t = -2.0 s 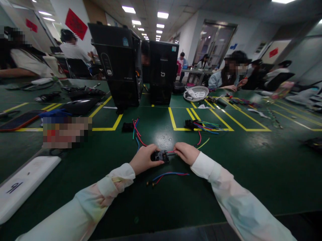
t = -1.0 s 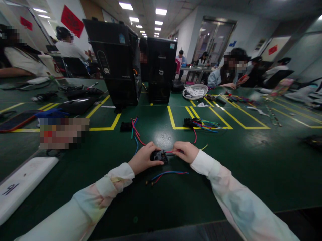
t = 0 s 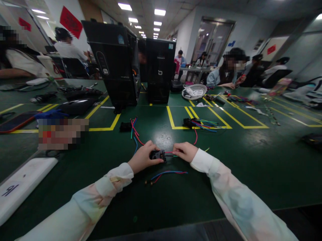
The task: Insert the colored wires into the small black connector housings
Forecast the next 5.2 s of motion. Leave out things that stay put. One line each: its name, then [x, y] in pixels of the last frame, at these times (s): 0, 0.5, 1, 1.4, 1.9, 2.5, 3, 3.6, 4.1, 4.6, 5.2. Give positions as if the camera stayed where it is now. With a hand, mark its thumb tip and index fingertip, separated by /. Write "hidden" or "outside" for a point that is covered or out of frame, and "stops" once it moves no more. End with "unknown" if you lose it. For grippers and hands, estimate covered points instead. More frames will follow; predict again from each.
red wire: [187, 151] [187, 152] [186, 150] [186, 146] [185, 151] [188, 147] [186, 146] [183, 144] [186, 150] [184, 144] [184, 148]
right hand: [174, 153]/[176, 155] [173, 154]/[175, 156] [172, 152]/[174, 153] [172, 149]/[174, 150] [175, 154]/[177, 156] [174, 150]/[175, 152] [173, 149]/[175, 151] [172, 148]/[174, 148] [176, 153]/[176, 154] [174, 147]/[174, 148] [175, 150]/[174, 152]

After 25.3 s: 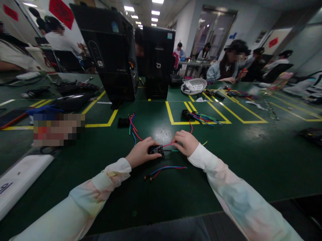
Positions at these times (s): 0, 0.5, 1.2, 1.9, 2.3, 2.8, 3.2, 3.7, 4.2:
red wire: [182, 140] [182, 140] [183, 139] [186, 170] stops
green wire with yellow tip: [186, 150] [185, 152] [185, 151] [186, 151] [185, 151] [185, 149] [184, 145] stops
right hand: [172, 143]/[173, 145] [172, 143]/[173, 144] [175, 141]/[175, 142] [164, 177]/[166, 175] [170, 151]/[170, 148] [170, 151]/[171, 152] [169, 148]/[168, 148] stops

